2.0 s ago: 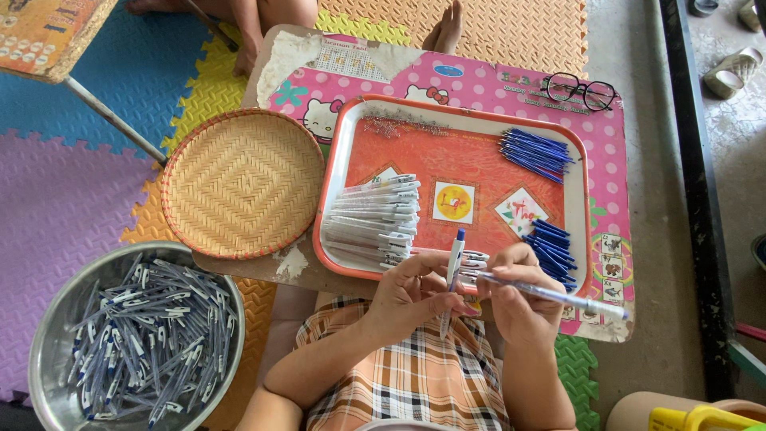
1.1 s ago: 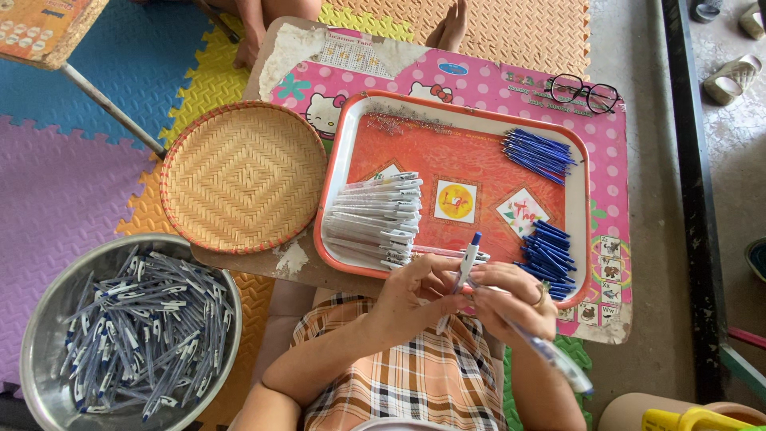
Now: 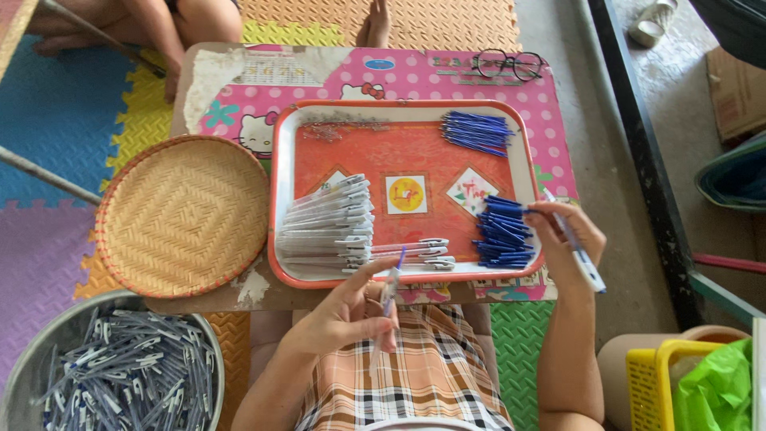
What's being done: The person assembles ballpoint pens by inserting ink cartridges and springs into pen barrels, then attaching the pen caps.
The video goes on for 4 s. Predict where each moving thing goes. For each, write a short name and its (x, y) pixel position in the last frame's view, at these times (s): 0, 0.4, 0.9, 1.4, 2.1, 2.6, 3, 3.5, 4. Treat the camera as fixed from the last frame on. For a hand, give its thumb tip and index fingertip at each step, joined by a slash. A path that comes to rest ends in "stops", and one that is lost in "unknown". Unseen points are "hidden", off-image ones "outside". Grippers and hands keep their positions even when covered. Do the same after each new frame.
complete blue and white ballpoint pen: (574, 242) (551, 271) (460, 293) (447, 284) (463, 275) (480, 146) (461, 230) (439, 266) (446, 270)
clear pen barrel with white clip: (388, 305) (391, 305) (385, 252) (371, 214) (379, 218) (384, 209) (389, 197) hidden hidden
thin blue ink cartridge: (400, 261) (408, 256) hidden hidden hidden (466, 132) hidden hidden hidden
left hand: (390, 326)/(400, 261) (397, 321)/(408, 260) (361, 259)/(403, 234) (369, 203)/(385, 204) (389, 241)/(399, 244) (324, 117)/(319, 101) (394, 201)/(372, 176) (141, 334)/(95, 352) (192, 341)/(191, 354)
right hand: (532, 213)/(534, 206) (518, 249)/(524, 238) (418, 268)/(412, 258) (414, 264)/(405, 251) (442, 264)/(428, 258) (471, 133)/(471, 125) (426, 202)/(422, 188) (443, 255)/(420, 231) (431, 248)/(428, 233)

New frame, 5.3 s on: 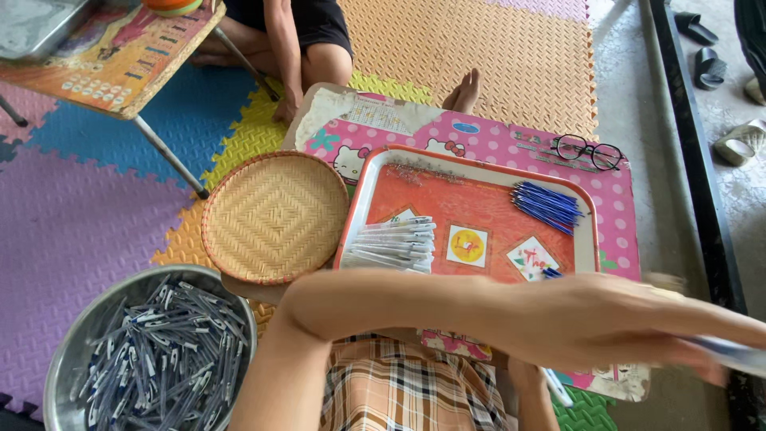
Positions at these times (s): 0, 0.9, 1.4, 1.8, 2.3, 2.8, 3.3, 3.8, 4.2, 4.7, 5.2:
complete blue and white ballpoint pen: (552, 381) (556, 326) (550, 324) (544, 302) (563, 287) (604, 361) (517, 371) (502, 343) (505, 341) (501, 333) (533, 322)
clear pen barrel with white clip: (724, 352) (459, 291) (467, 297) (469, 302) (459, 323) (424, 327) (455, 345) (439, 265) (430, 240) (459, 238) (420, 215)
blue pen plunger: hidden (475, 255) (482, 256) (488, 271) (508, 280) hidden hidden hidden hidden hidden hidden
thin blue ink cartridge: hidden hidden hidden hidden hidden (462, 288) (464, 290) (467, 291) (468, 292) (473, 289) (507, 270)
left hand: (656, 348)/(682, 338) (445, 298)/(463, 269) (461, 309)/(474, 273) (456, 315)/(480, 294) (462, 328)/(488, 296) (436, 308)/(460, 286) (462, 336)/(484, 324) (452, 270)/(459, 277) (441, 239)/(451, 247) (476, 243)/(475, 245) (430, 217)/(438, 225)
right hand: (506, 325)/(508, 309) (495, 304)/(487, 298) (498, 305)/(497, 295) (529, 292)/(493, 262) (534, 255)/(513, 261) (578, 326)/(578, 322) (488, 336)/(472, 323) (469, 308)/(467, 294) (476, 308)/(471, 300) (468, 303)/(462, 293) (504, 287)/(505, 281)

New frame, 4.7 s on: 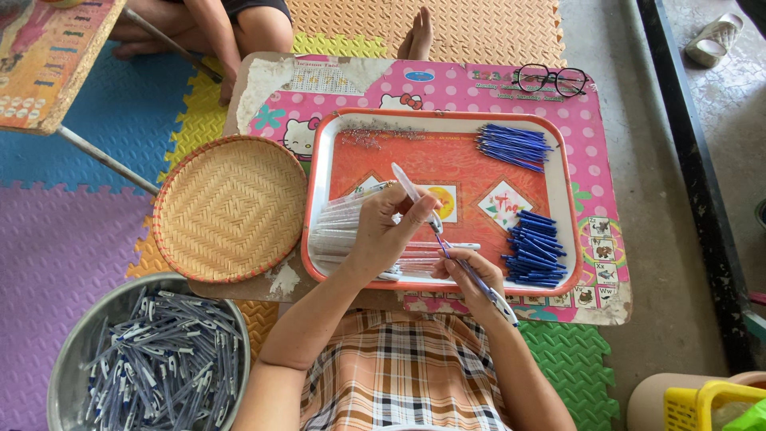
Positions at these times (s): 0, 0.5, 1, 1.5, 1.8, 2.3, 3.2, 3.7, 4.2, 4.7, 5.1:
complete blue and white ballpoint pen: (481, 285) (511, 268) (440, 182) (423, 169) (467, 258) (464, 258) (475, 265) (523, 275) (494, 285) (471, 280) (505, 286)
clear pen barrel with white clip: (416, 199) (374, 181) (289, 235) (310, 231) (391, 227) hidden hidden hidden hidden hidden hidden
clear pen barrel with white clip: hidden hidden hidden hidden hidden hidden hidden hidden (247, 255) (415, 285) (395, 266)
thin blue ink cartridge: (444, 248) (480, 220) hidden hidden hidden hidden hidden hidden hidden hidden hidden
left hand: (434, 201)/(436, 203) (385, 181)/(396, 188) (286, 229)/(304, 231) (310, 228)/(324, 229) (370, 250)/(339, 204) (167, 305)/(141, 307) (222, 323)/(226, 338) (140, 355)/(152, 351) (181, 285)/(204, 282) (410, 299)/(427, 291) (396, 286)/(406, 267)
right hand: (445, 261)/(438, 252) (479, 238)/(479, 232) (429, 169)/(421, 157) (394, 153)/(389, 155) (436, 234)/(421, 221) (459, 244)/(447, 236) (458, 254)/(451, 237) (499, 257)/(491, 240) (460, 266)/(446, 252) (425, 277)/(405, 252) (441, 271)/(433, 258)

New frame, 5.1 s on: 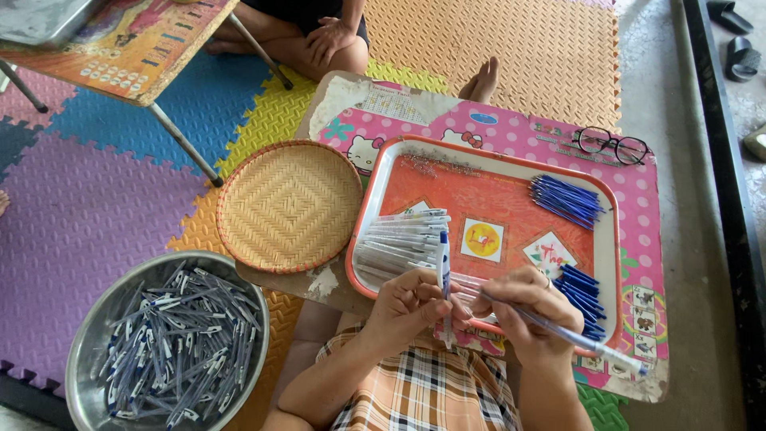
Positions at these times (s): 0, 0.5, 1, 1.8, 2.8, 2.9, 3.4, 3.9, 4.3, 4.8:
complete blue and white ballpoint pen: (557, 328) (554, 299) (571, 336) (553, 279) (594, 361) (601, 367) (544, 347) (511, 341) (499, 325) (493, 323)
clear pen barrel with white clip: (445, 287) (473, 302) (473, 305) (474, 329) (445, 339) (460, 327) (464, 311) (444, 270) (435, 254) (445, 247)
blue pen plunger: (444, 237) (486, 264) (492, 253) (501, 271) hidden hidden hidden hidden hidden hidden
left hand: (444, 307)/(454, 291) (474, 329)/(472, 310) (476, 330)/(473, 312) (475, 339)/(490, 331) (458, 338)/(480, 295) (464, 336)/(480, 304) (451, 325)/(484, 303) (450, 272)/(443, 285) (446, 257)/(442, 255) (455, 248)/(448, 249)
right hand: (492, 301)/(488, 287) (513, 298)/(502, 293) (500, 311)/(506, 299) (513, 251)/(497, 265) (570, 325)/(574, 308) (584, 320)/(567, 311) (505, 319)/(505, 315) (472, 316)/(461, 299) (462, 297)/(459, 287) (457, 301)/(452, 283)

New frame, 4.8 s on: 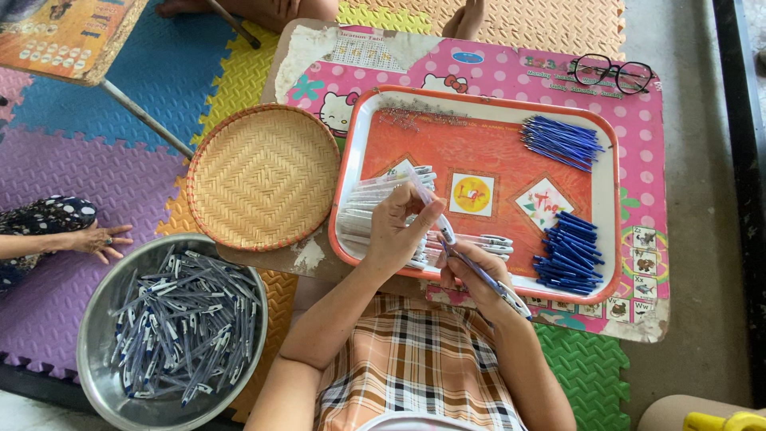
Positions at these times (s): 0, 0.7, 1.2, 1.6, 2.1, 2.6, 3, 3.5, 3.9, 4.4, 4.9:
complete blue and white ballpoint pen: (488, 279) (491, 171) (455, 101) (565, 154) (506, 290) (523, 257) (523, 268) (548, 297) (554, 288) (552, 294) (574, 309)
clear pen barrel with white clip: (431, 206) (343, 246) (337, 255) (330, 256) (424, 252) hidden hidden hidden hidden hidden hidden
clear pen barrel with white clip: hidden hidden hidden hidden hidden hidden hidden hidden (233, 252) (464, 296) (463, 271)
left hand: (441, 206)/(435, 208) (340, 238)/(356, 247) (334, 247)/(349, 251) (326, 248)/(342, 252) (427, 261)/(423, 257) (183, 254)/(155, 246) (248, 291)/(218, 288) (217, 284)/(218, 287) (295, 239)/(268, 228) (462, 291)/(476, 275) (462, 284)/(470, 264)
right hand: (450, 260)/(443, 242) (468, 169)/(467, 169) (460, 106)/(455, 93) (556, 134)/(549, 122) (457, 268)/(454, 247) (505, 236)/(499, 226) (502, 246)/(498, 221) (530, 268)/(525, 240) (535, 258)/(533, 247) (509, 272)/(506, 261) (546, 272)/(538, 243)

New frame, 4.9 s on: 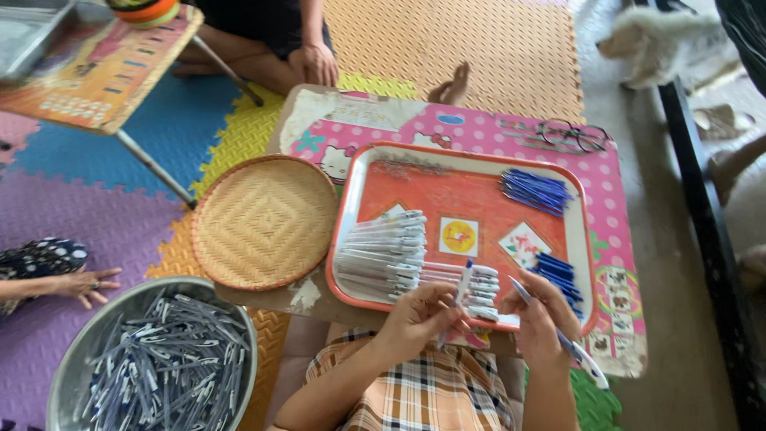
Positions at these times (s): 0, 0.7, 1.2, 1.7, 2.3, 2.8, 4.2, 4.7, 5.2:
complete blue and white ballpoint pen: (560, 335) (600, 310) (631, 281) (754, 322) (539, 317) (522, 322) (549, 357) (541, 291) (604, 280)
clear pen barrel with white clip: (457, 302) (455, 309) (447, 308) (443, 304) (442, 289) hidden (474, 294) (466, 307) (435, 354)
blue pen plunger: (469, 262) (468, 269) (463, 272) (457, 273) (452, 265) hidden (490, 256) (510, 254) (529, 252)
left hand: (457, 314)/(463, 295) (456, 315)/(463, 301) (447, 316)/(454, 303) (444, 316)/(449, 299) (441, 315)/(447, 295) unknown
right hand: (533, 301)/(524, 274) (561, 299)/(548, 290) (600, 286)/(584, 282) (676, 300)/(653, 286) (487, 306)/(497, 307) (469, 316)/(477, 310) (482, 309)/(485, 305) (492, 265)/(478, 266) (556, 246)/(540, 239)

